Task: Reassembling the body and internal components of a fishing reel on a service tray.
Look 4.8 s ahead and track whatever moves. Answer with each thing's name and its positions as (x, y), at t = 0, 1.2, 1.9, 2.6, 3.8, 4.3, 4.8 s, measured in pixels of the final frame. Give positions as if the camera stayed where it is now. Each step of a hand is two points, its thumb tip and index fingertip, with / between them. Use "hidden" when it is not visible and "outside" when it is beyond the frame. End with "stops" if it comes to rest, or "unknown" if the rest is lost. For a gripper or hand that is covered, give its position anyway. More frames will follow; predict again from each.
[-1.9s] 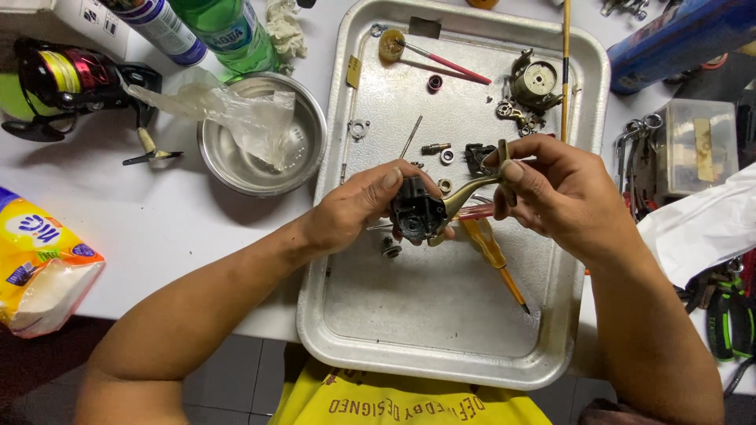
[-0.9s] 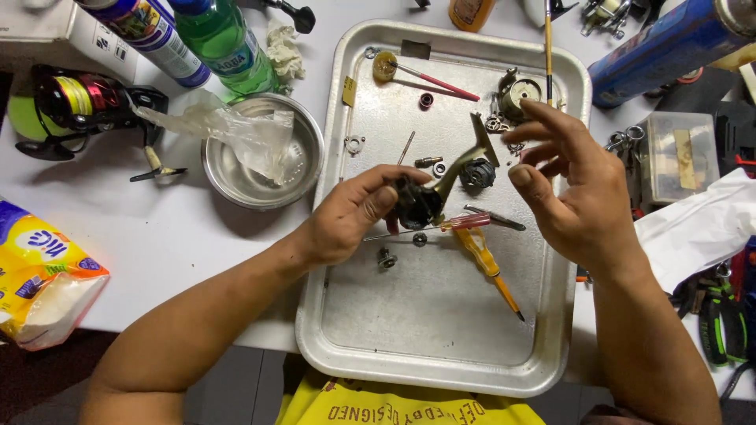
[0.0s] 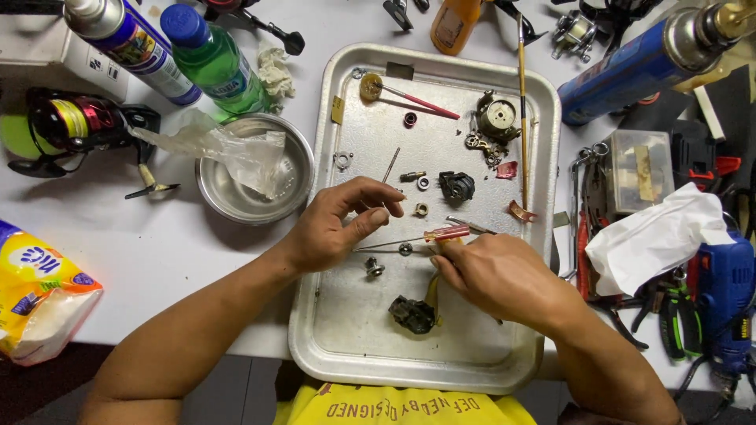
white tissue sheet: (656, 240) (517, 279) (447, 288) (438, 254) (450, 244) (449, 250) (455, 262)
left hand: (386, 213)/(403, 195) (462, 319)/(471, 201) (439, 277)/(463, 243) (442, 271)/(454, 235) (422, 249)/(448, 235) (431, 260)/(440, 246) (442, 274)/(450, 259)
right hand: (433, 261)/(462, 277) (548, 270)/(547, 259) (465, 263)/(460, 256) (479, 239)/(474, 227) (469, 244)/(466, 232) (469, 251)/(467, 222) (478, 264)/(479, 214)

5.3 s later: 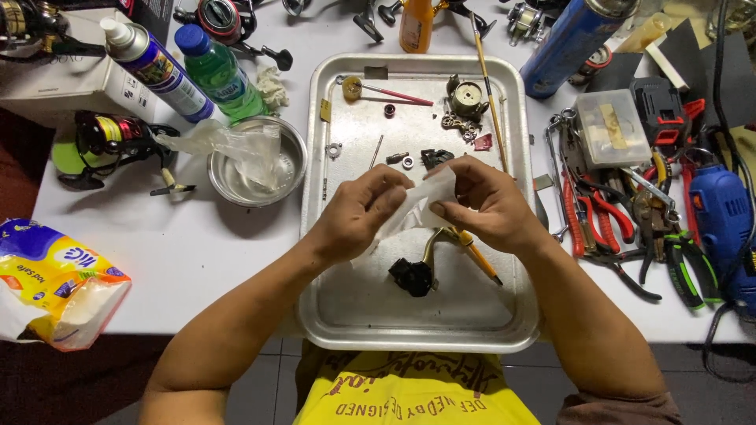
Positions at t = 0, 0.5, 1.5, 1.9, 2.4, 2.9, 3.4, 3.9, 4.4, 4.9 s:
white tissue sheet: (416, 207) (422, 221) (409, 204) (413, 209) (416, 208) (415, 205) (414, 210) (416, 210) (407, 233) (420, 206)
left hand: (402, 195)/(414, 195) (428, 243)/(419, 196) (423, 207)/(420, 220) (421, 210)/(419, 220) (409, 195)/(407, 220) (415, 199)/(414, 215) (418, 204)/(422, 216) (416, 212)/(420, 206) (414, 202)/(427, 190) (408, 210)/(406, 167)
right hand: (434, 204)/(427, 176) (443, 202)/(437, 192) (440, 189)/(430, 188) (443, 191)/(437, 215) (439, 189)/(436, 211) (437, 192)/(429, 211) (430, 201)/(424, 210) (432, 195)/(426, 210) (406, 217)/(414, 223) (441, 198)/(438, 204)

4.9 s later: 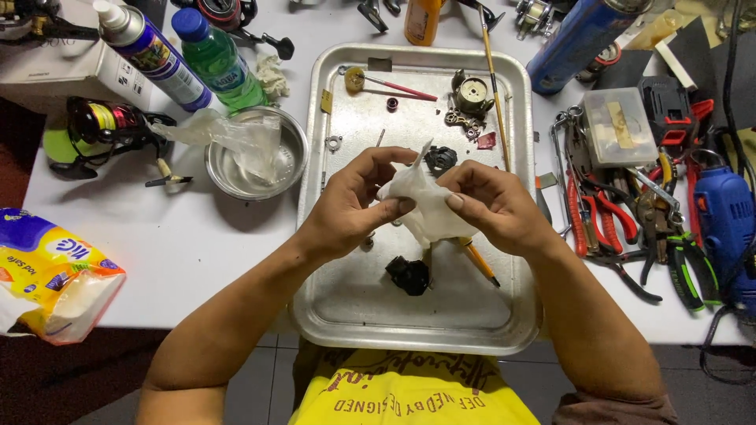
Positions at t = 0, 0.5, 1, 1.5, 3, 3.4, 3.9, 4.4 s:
white tissue sheet: (425, 203) (431, 198) (408, 205) (458, 182) (461, 252) (414, 202) (384, 166) (374, 159)
left hand: (414, 207)/(412, 162) (379, 170)/(364, 143) (381, 169)/(366, 134) (392, 194)/(381, 120) (427, 267)/(445, 191) (403, 196)/(408, 193) (363, 156)/(373, 127) (353, 152)/(348, 108)
right hand: (446, 195)/(443, 201) (458, 182)/(453, 170) (415, 234)/(430, 198) (488, 185)/(483, 171) (434, 219)/(427, 206) (522, 116)/(524, 109) (691, 208)/(700, 195) (731, 281)/(744, 261)

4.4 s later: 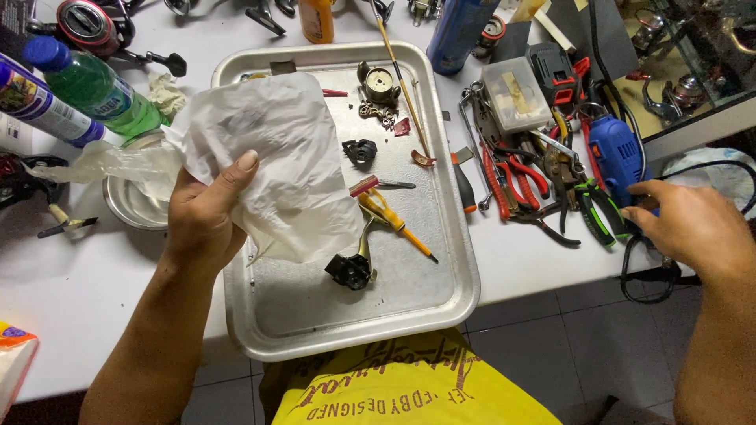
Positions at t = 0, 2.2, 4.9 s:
white tissue sheet: (278, 163) (286, 168) (294, 188)
left hand: (251, 159)/(240, 115) (266, 158)/(266, 123) (261, 145)/(285, 131)
right hand: (627, 213)/(634, 194) (711, 245)/(719, 235) unknown

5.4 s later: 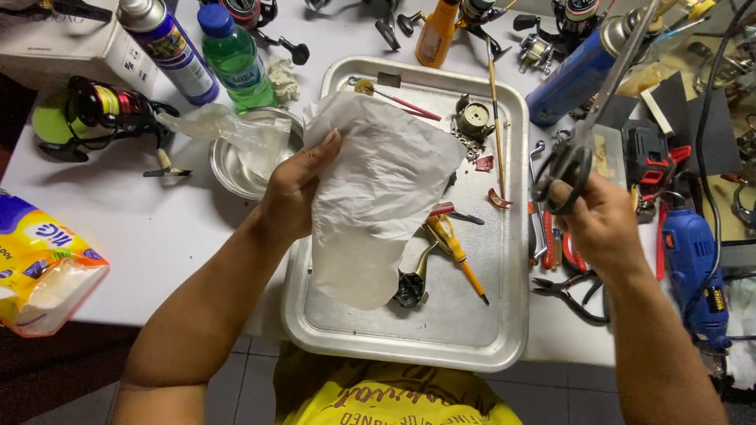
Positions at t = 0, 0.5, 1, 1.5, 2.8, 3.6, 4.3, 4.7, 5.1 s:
white tissue sheet: (376, 195) (382, 206) (410, 200) (419, 197) (384, 171) (387, 173) (393, 174) (391, 172) (384, 184)
black-handled scissors: (587, 132) (561, 126) (593, 134) (609, 142) (535, 195) (493, 216) (493, 204) stops
left hand: (333, 136)/(364, 122) (361, 153)/(374, 146) (381, 150)/(405, 148) (416, 213)/(429, 173) (345, 174)/(345, 117) (354, 163)/(338, 84) (363, 163)/(350, 89) (366, 165)/(357, 91) (368, 174)/(359, 91)
right hand: (556, 192)/(545, 201) (479, 191)/(487, 163) (487, 187)/(507, 161) (496, 184)/(519, 158) (522, 236)/(521, 192) (516, 273)/(491, 202) (505, 244)/(512, 219) (510, 245)/(511, 220) (507, 252)/(503, 213)

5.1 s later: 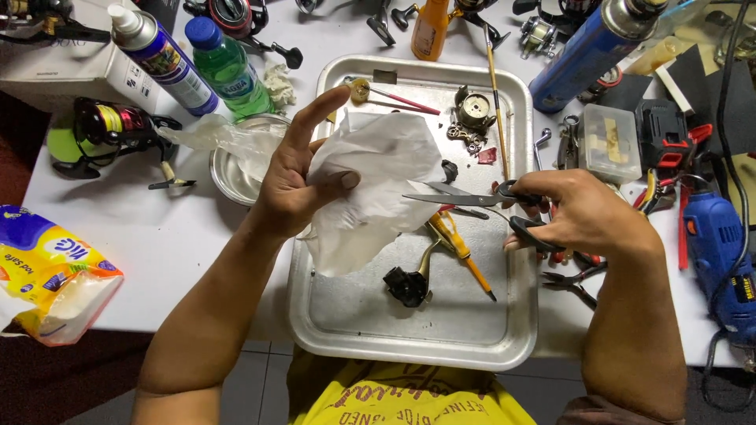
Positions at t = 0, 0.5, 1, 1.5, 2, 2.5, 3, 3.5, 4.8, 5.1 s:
white tissue sheet: (372, 187) (393, 202) (390, 219) (387, 236) (392, 243) (402, 256) (371, 229) (344, 206) (368, 236) (378, 232)
black-handled scissors: (489, 202) (472, 208) (470, 209) (480, 208) (471, 217) (450, 216) (464, 214) (613, 176) (576, 207) (576, 207)
left hand: (354, 177)/(341, 93) (380, 198)/(379, 123) (382, 200)/(380, 123) (378, 204)/(369, 108) (384, 214)/(385, 118) (396, 224)/(418, 151) (374, 193)/(382, 153) (342, 158)/(336, 143) (359, 187)/(351, 177) (374, 207)/(370, 197)
right hand: (509, 249)/(505, 207) (486, 250)/(492, 219) (490, 255)/(493, 220) (498, 258)/(502, 217) (478, 259)/(487, 235) (460, 252)/(470, 232) (474, 249)/(489, 228) (584, 200)/(633, 215) (408, 224)/(446, 202) (390, 258)/(399, 249)

